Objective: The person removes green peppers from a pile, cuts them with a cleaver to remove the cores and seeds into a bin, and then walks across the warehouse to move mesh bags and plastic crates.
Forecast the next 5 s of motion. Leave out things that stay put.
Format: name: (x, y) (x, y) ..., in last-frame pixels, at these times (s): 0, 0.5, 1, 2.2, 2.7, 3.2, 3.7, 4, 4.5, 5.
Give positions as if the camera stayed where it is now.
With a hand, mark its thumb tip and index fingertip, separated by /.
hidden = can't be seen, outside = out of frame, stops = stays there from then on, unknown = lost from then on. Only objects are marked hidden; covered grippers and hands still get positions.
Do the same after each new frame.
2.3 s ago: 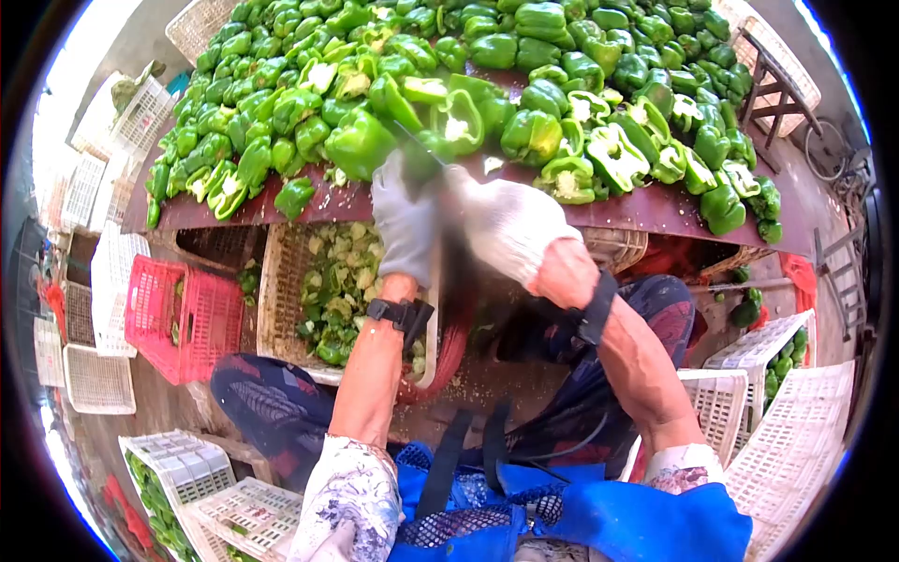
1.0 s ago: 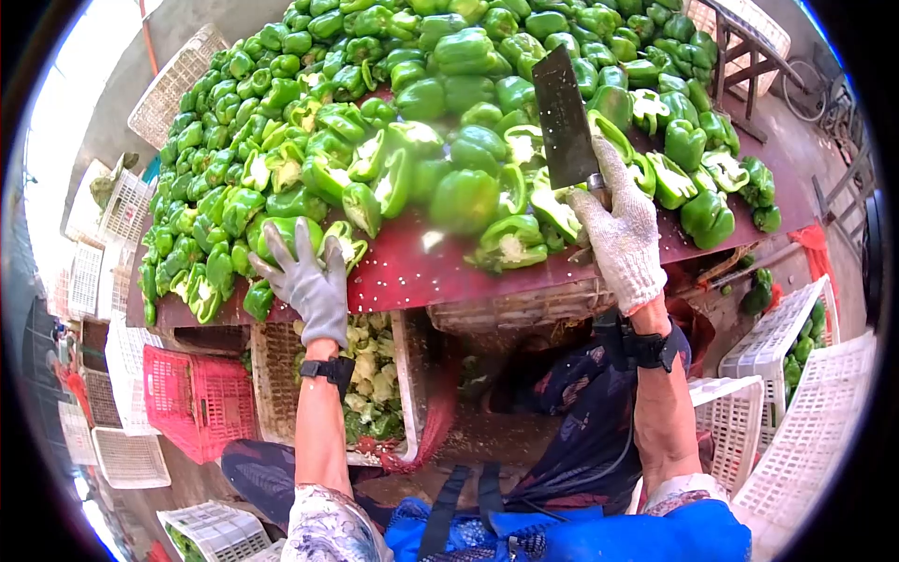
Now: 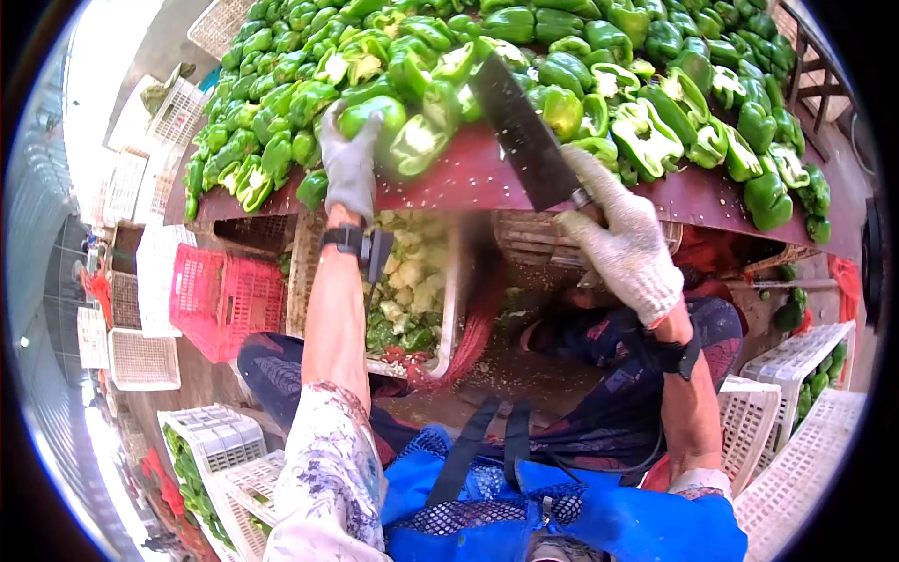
steel cleaver: (523, 133) (439, 186) (350, 119) (403, 107) (616, 25) (643, 57) (447, 113) (430, 96) (356, 145) (342, 169)
bright green bell pepper: (372, 117) (384, 149) (388, 159) (364, 138) (400, 107) hidden hidden hidden hidden hidden
green bell pepper: hidden hidden hidden hidden hidden hidden (319, 103) (358, 109) (360, 154) (362, 148)
left hand: (382, 115)/(350, 102) (357, 124)/(349, 149) (343, 151)/(360, 167) (407, 138)/(339, 122) (414, 127)/(374, 100) (536, 39)/(532, 9) (354, 95)/(301, 81) (379, 97)/(340, 85) (339, 150)/(341, 154) (344, 155)/(341, 160)
right hand: (572, 213)/(572, 146) (487, 249)/(477, 195) (397, 192)/(379, 134) (452, 165)/(431, 122) (618, 85)/(636, 44) (660, 134)/(676, 86) (506, 178)/(492, 125) (472, 139)/(458, 101) (407, 193)/(391, 140) (376, 192)/(374, 173)

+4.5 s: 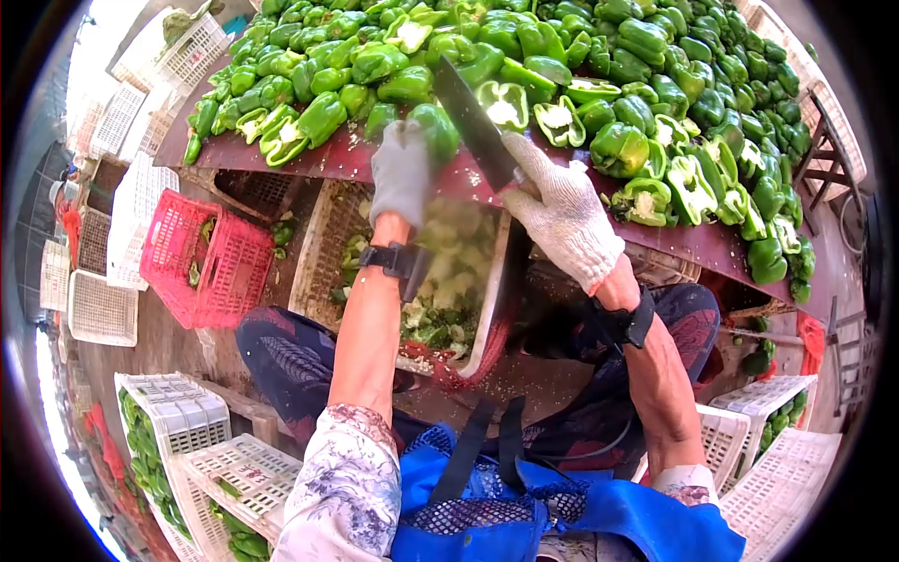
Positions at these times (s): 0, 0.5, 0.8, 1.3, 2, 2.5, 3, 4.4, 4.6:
steel cleaver: (473, 124) (432, 143) (523, 113) (751, 125) (721, 115) (589, 168) (550, 134) (713, 148) (728, 158)
green bell pepper: (431, 133) (434, 128) (464, 120) hidden hidden hidden hidden hidden hidden
green bell pepper: hidden hidden hidden hidden (589, 76) (528, 167) (530, 156) hidden hidden
left hand: (414, 123)/(406, 128) (417, 129)/(402, 134) (454, 106)/(429, 94) (632, 41)/(615, 15) (619, 93)/(576, 38) (551, 199)/(514, 142) (547, 183)/(520, 152) (618, 51)/(593, 29) (627, 30)/(634, 2)
right hand: (516, 188)/(513, 131) (469, 177)/(463, 157) (557, 170)/(554, 130) (737, 183)/(758, 164) (719, 180)/(739, 142) (615, 256)/(629, 191) (582, 203)/(576, 172) (705, 224)/(726, 187) (724, 229)/(740, 201)

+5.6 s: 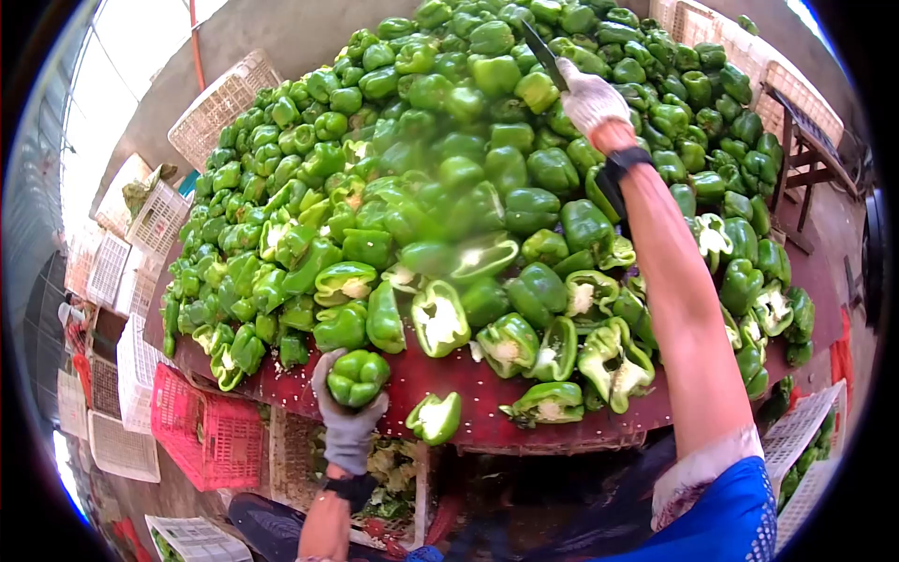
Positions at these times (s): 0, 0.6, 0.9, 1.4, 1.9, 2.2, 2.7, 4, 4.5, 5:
steel cleaver: (542, 53) (508, 72) (484, 89) (506, 73) (468, 80) (406, 137) (432, 99) (392, 118) (394, 109) (372, 90)
yellowish green bell pepper: (537, 91) (496, 122) (477, 137) (448, 161) (454, 204) stops
large green bell pepper: hidden hidden hidden hidden hidden (339, 140) (306, 216) stops
right hand: (567, 92)/(560, 59) (534, 112)/(518, 75) (515, 125)/(500, 94) (526, 98)/(522, 77) (488, 103)/(485, 80) (455, 145)/(436, 121) (481, 143)/(477, 112) (422, 129)/(426, 121) (417, 117)/(424, 108) (406, 104)/(407, 87)

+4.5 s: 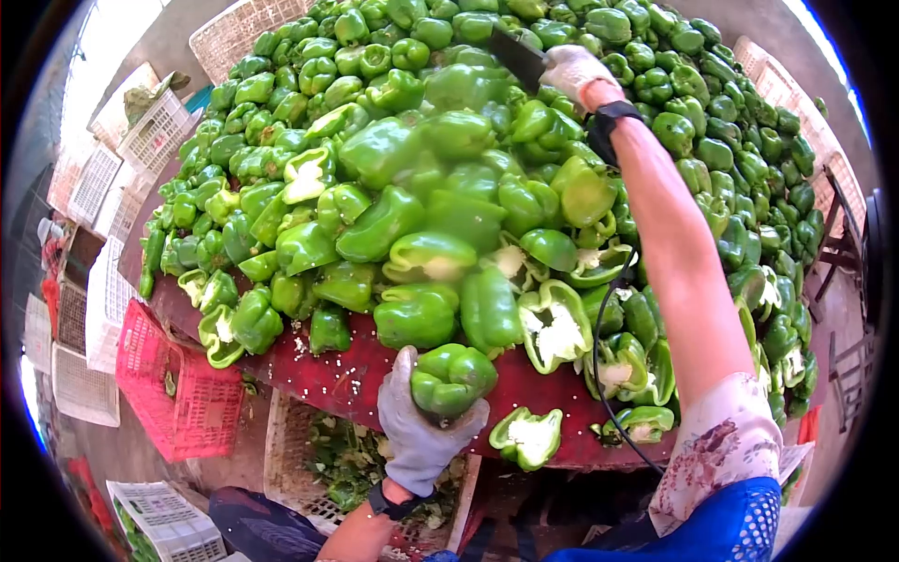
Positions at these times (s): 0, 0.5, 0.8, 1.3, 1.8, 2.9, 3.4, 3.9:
steel cleaver: (517, 58) (511, 27) (477, 71) (463, 45) (498, 69) (630, 325) (604, 322) (623, 319)
round lobed green bell pepper: (452, 381) (454, 381) (454, 382) (454, 381) (451, 380) (334, 376) stops
left hand: (480, 409)/(407, 352) (484, 406)/(410, 350) (484, 403)/(409, 351) (487, 406)/(407, 349) (484, 407)/(410, 350) (363, 118)/(329, 100) (365, 115)/(357, 68) (195, 234)/(249, 186)
right hand: (546, 77)/(549, 70) (551, 58)/(552, 40) (535, 93)/(529, 80) (501, 63)/(503, 49) (579, 123)/(574, 78) (667, 414)/(672, 374) (648, 414)/(659, 368) (657, 411)/(665, 366)

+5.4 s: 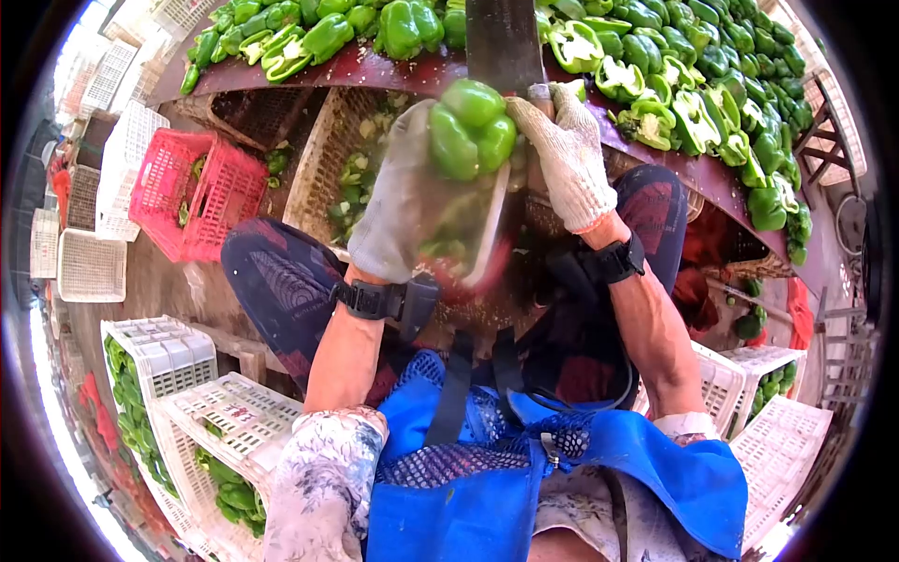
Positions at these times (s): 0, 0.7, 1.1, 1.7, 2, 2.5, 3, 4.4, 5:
steel cleaver: (504, 45) (491, 57) (512, 47) (545, 13) (545, 31) (542, 30) (495, 42) (459, 73) (460, 70)
large glossy green bell pepper: (471, 129) (477, 139) (450, 126) (474, 94) (441, 80) (435, 66) (441, 56) hidden hidden
green bell pepper: hidden hidden hidden hidden hidden hidden hidden (453, 54) (465, 69)
left hand: (418, 116)/(453, 93) (430, 112)/(481, 107) (409, 117)/(430, 85) (489, 138)/(432, 80) (466, 112)/(415, 70) (459, 93)/(405, 65) (449, 87)/(423, 75) (414, 43)/(425, 59) (438, 56)/(435, 68)
right hand: (514, 102)/(519, 111) (489, 146)/(524, 99) (512, 119)/(528, 102) (547, 86)/(569, 52) (561, 119)/(578, 79) (564, 129)/(579, 87) (537, 145)/(541, 73) (510, 138)/(492, 80) (519, 147)/(495, 88)

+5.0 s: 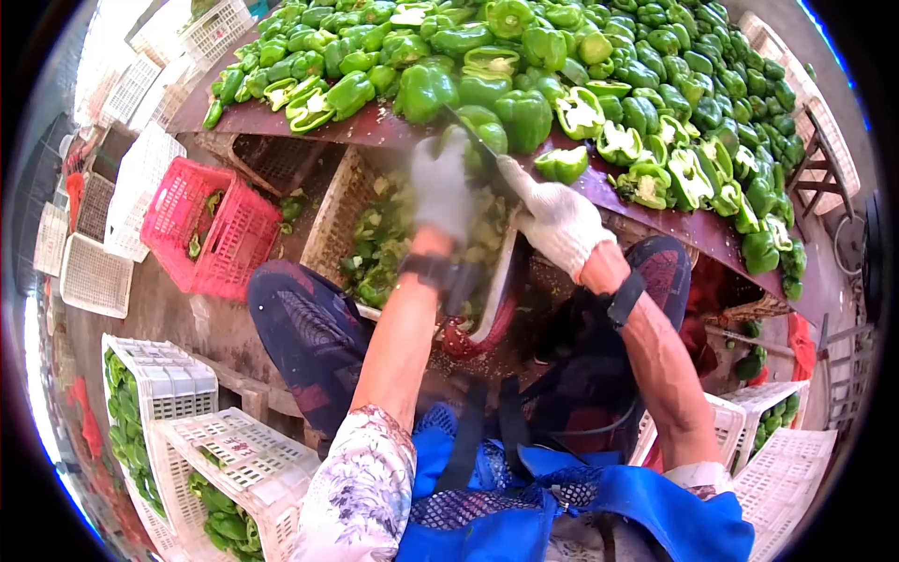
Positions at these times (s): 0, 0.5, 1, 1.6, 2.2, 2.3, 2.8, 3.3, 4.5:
steel cleaver: (475, 140) (490, 143) (497, 112) (505, 111) (551, 106) (564, 100) (599, 105) (550, 109) (604, 112)
round lobed green bell pepper: (427, 90) (427, 90) (427, 90) (435, 111) hidden hidden hidden hidden hidden
green bell pepper: (479, 138) (461, 150) hidden hidden hidden hidden hidden hidden hidden
blocky green bell pepper: (523, 121) (523, 121) (523, 121) (523, 121) (523, 121) (523, 121) (523, 121) (522, 125) (512, 136)
left hand: (455, 126)/(451, 135) (445, 148)/(444, 134) (340, 52)/(306, 59) (450, 133)/(417, 80) (414, 103)/(361, 78) (405, 120)/(364, 96) (462, 117)/(458, 80) (504, 122)/(490, 95) (489, 166)/(489, 124)
right hand: (526, 213)/(505, 158) (539, 226)/(516, 172) (543, 213)/(540, 150) (535, 203)/(543, 140) (571, 195)/(590, 136) (581, 194)/(602, 136) (604, 196)/(628, 139) (581, 174)/(579, 130) (604, 173)/(621, 132)

